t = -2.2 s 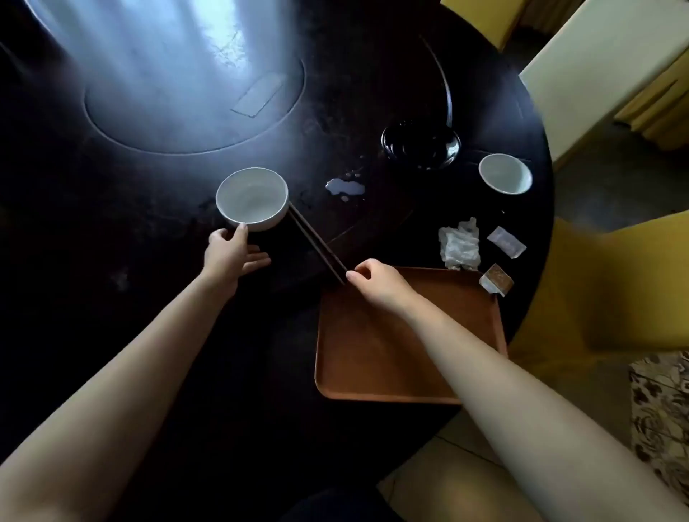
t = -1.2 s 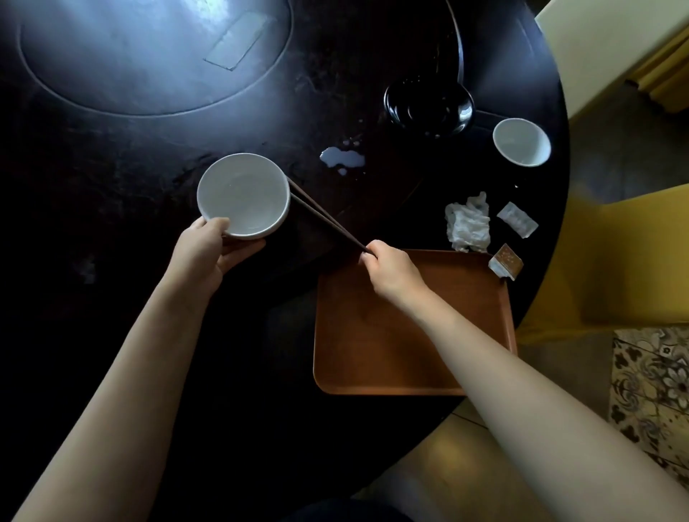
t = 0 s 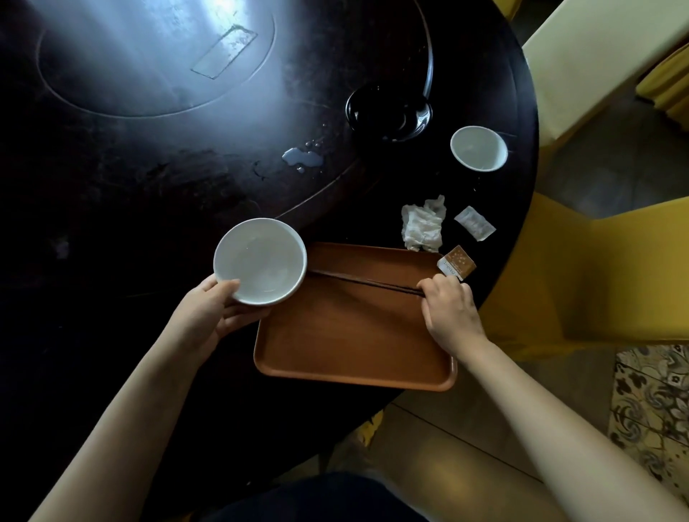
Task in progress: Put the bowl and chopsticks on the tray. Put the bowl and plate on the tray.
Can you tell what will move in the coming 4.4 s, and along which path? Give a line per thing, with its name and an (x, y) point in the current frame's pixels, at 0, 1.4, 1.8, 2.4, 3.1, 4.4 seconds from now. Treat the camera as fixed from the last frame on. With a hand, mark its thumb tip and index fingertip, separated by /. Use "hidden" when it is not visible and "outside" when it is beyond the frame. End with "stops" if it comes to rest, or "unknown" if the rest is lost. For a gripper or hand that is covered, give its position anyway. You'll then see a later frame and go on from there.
white bowl: (259, 262) (324, 274) (321, 271) (333, 273) stops
pair of dark chopsticks: (366, 282) (382, 258) (383, 258) (396, 256) stops
black saucer: (389, 112) (389, 112) (389, 112) (389, 112) (389, 112) (409, 198)
cup with white interior: (479, 149) (479, 149) (479, 149) (479, 149) (480, 147) (502, 166)
left hand: (240, 281)/(249, 269) (306, 290)/(308, 278) (303, 283)/(303, 279) (306, 226)/(295, 218) (370, 137)/(374, 137) (384, 214)/(386, 217)
right hand: (426, 297)/(423, 293) (400, 264)/(408, 259) (400, 264)/(410, 256) (416, 256)/(417, 247) (481, 175)/(479, 192) (515, 200)/(510, 221)

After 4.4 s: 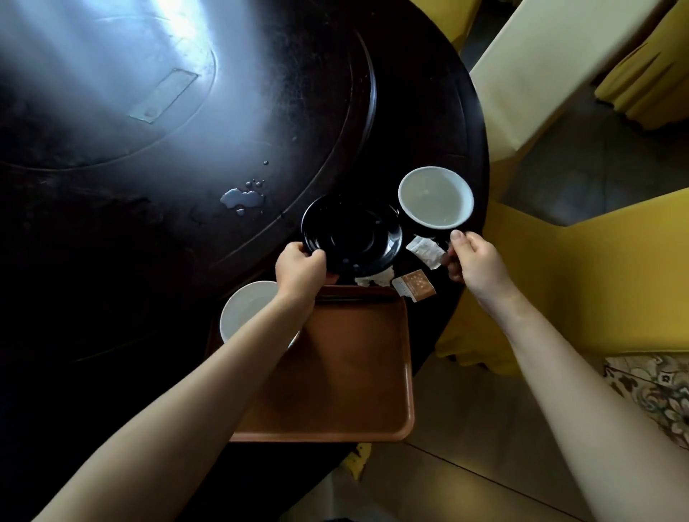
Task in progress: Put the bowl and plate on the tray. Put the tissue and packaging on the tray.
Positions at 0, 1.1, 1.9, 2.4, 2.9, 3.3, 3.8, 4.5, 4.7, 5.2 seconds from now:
black saucer: (351, 234) (355, 353) (360, 368) (359, 369) (357, 374) stops
cup with white interior: (436, 198) (397, 296) (357, 327) (347, 326) stops
crumpled white tissue: (376, 278) (376, 278) (376, 278) (376, 278) (376, 278) (376, 278) (381, 256) (385, 256) (383, 257) (379, 260)
torn brown packet: (415, 285) (415, 285) (415, 285) (415, 285) (415, 285) (411, 286) (410, 295) (422, 271) stops
left hand: (322, 255)/(327, 257) (333, 385)/(324, 370) (331, 370)/(315, 350) (331, 372)/(318, 361) (319, 383)/(326, 380) (339, 261)/(336, 247) (373, 263)/(383, 237) (374, 258)/(379, 242) (373, 255)/(380, 234) (373, 258)/(375, 241)
right hand: (454, 230)/(450, 254) (429, 321)/(432, 346) (397, 339)/(391, 326) (391, 330)/(383, 320) (405, 312)/(396, 310) (420, 279)/(422, 265) (414, 286)/(410, 272) (424, 258)/(431, 253) (425, 258)/(432, 243) (423, 256)/(433, 244)

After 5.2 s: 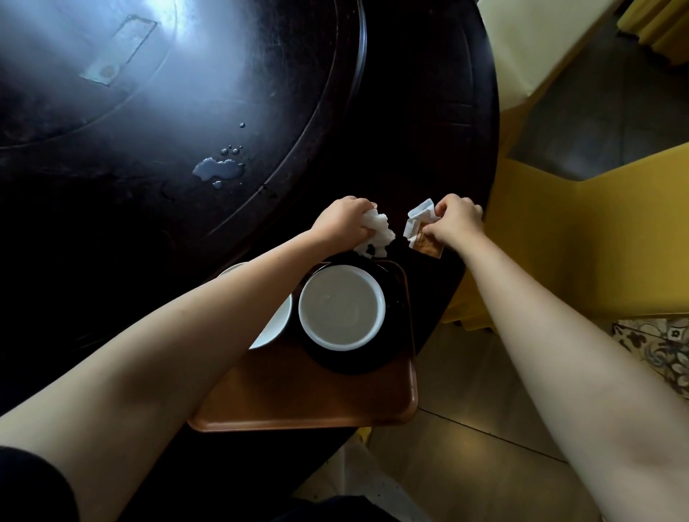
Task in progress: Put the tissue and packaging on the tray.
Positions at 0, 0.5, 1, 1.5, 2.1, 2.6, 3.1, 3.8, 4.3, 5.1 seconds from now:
crumpled white tissue: (376, 231) (370, 226) (358, 204) (369, 229) (260, 370) (246, 382) (233, 383) (213, 391) (195, 381) (201, 323)
torn brown packet: (424, 240) (432, 245) (429, 226) (436, 258) (324, 399) (296, 398) (294, 397) (300, 397) stops
small white sachet: (421, 211) (432, 214) (428, 194) (436, 213) (338, 353) (295, 366) stops
left hand: (369, 229)/(371, 209) (365, 223)/(359, 216) (353, 202)/(350, 200) (367, 227)/(363, 218) (250, 376)/(245, 369) (239, 384)/(233, 358) (216, 401)/(214, 363) (198, 399)/(191, 362) (196, 399)/(191, 358) (180, 323)/(184, 295)
right hand: (426, 223)/(436, 210) (436, 227)/(444, 216) (434, 208)/(439, 200) (438, 239)/(445, 227) (335, 379)/(341, 377) (294, 384)/(304, 380) (303, 393)/(308, 375) (229, 383)/(231, 378) (212, 362)/(216, 361) (221, 290)/(219, 286)

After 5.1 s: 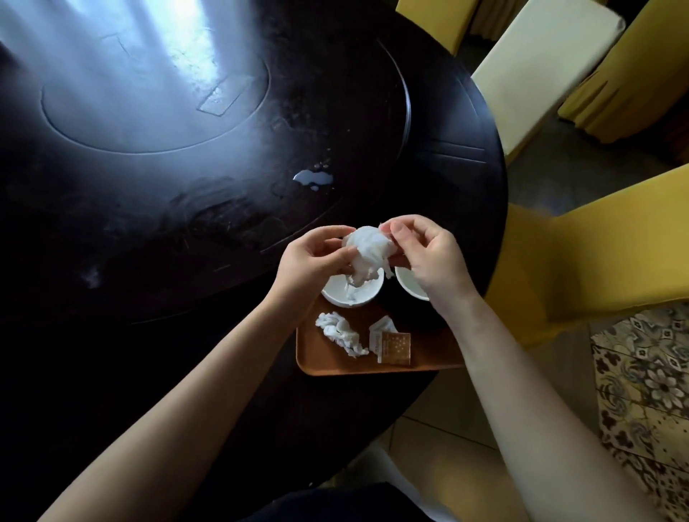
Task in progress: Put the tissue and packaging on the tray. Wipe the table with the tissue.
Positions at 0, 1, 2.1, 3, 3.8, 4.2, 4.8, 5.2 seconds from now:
crumpled white tissue: (367, 253) (348, 176) (327, 141) (343, 142) (321, 204) (333, 153) (306, 199) (327, 187)
left hand: (358, 250)/(359, 232) (345, 181)/(338, 168) (280, 193)/(259, 182) (280, 204)/(252, 187) stops
right hand: (392, 226)/(382, 227) (355, 174)/(346, 181) (334, 139)/(324, 138) (345, 132)/(345, 139) (328, 200)/(318, 201) (338, 151)/(333, 152) (322, 199)/(303, 196) (334, 181)/(327, 174)

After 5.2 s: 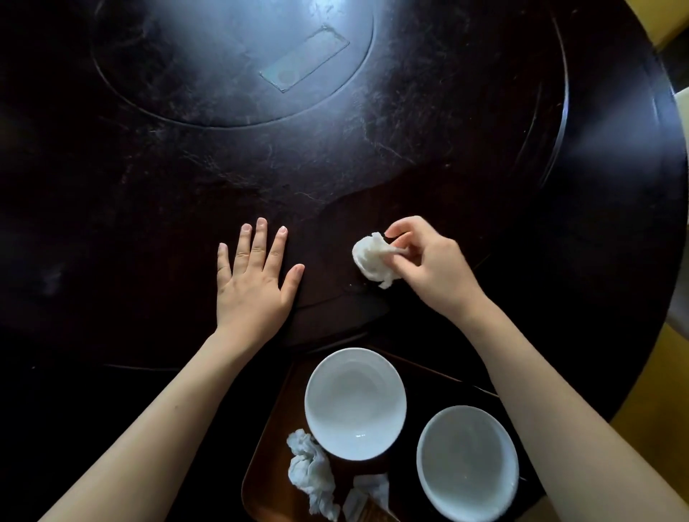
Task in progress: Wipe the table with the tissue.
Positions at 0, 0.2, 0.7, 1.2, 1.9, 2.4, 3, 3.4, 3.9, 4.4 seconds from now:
crumpled white tissue: (376, 258) (391, 251) (391, 248) (396, 242) (312, 299) (433, 219) (364, 296) (379, 239) (379, 229) (307, 216)
left hand: (299, 266)/(277, 223) (299, 266)/(277, 222) (299, 266)/(277, 223) (298, 264)/(276, 224) (296, 265)/(277, 224) (298, 264)/(279, 223) (298, 263)/(279, 223) (276, 284)/(258, 237) (267, 302)/(243, 256) (268, 302)/(244, 256)
right hand: (389, 253)/(384, 239) (410, 243)/(410, 225) (396, 231)/(396, 225) (391, 253)/(403, 237) (334, 309)/(310, 302) (442, 226)/(440, 226) (372, 300)/(369, 292) (388, 250)/(381, 242) (389, 236)/(383, 231) (320, 219)/(306, 220)

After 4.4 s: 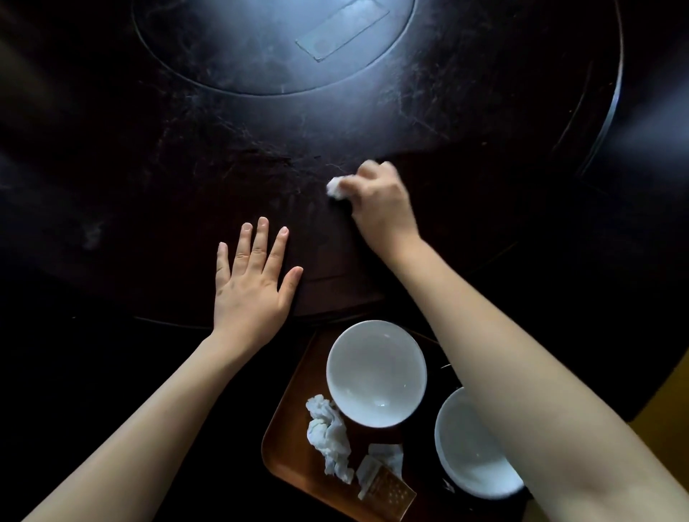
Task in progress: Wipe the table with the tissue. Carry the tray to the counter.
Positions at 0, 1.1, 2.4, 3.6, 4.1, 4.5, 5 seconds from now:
white bowl: (376, 373) (376, 373) (376, 373) (376, 373) (376, 373) (376, 393) (374, 394)
black saucer: (433, 452) (433, 452) (433, 452) (433, 452) (433, 452) (452, 483) (446, 490)
cup with white interior: (472, 450) (472, 450) (472, 450) (472, 450) (472, 450) (484, 480) (478, 485)
crumpled white tissue: (337, 188) (380, 277) (351, 452) (353, 458) (353, 458) (342, 467) (337, 467)
torn brown packet: (386, 491) (386, 491) (386, 491) (386, 491) (386, 491) (377, 501) (369, 503)
small white sachet: (386, 455) (386, 455) (386, 455) (386, 455) (386, 455) (380, 467) (375, 468)
brown tray: (406, 433) (406, 433) (406, 433) (398, 431) (397, 423) (392, 440) (386, 441)
left hand: (296, 269)/(275, 223) (296, 267)/(278, 225) (293, 407)/(290, 372) (311, 371)/(291, 372) (313, 361)/(300, 354) (310, 363)/(297, 369) (316, 366)/(293, 370)
right hand: (351, 192)/(337, 192) (395, 285)/(377, 279) (352, 480)/(356, 471) (531, 507)/(532, 496) (529, 491)/(526, 496) outside (513, 517)/(507, 486)

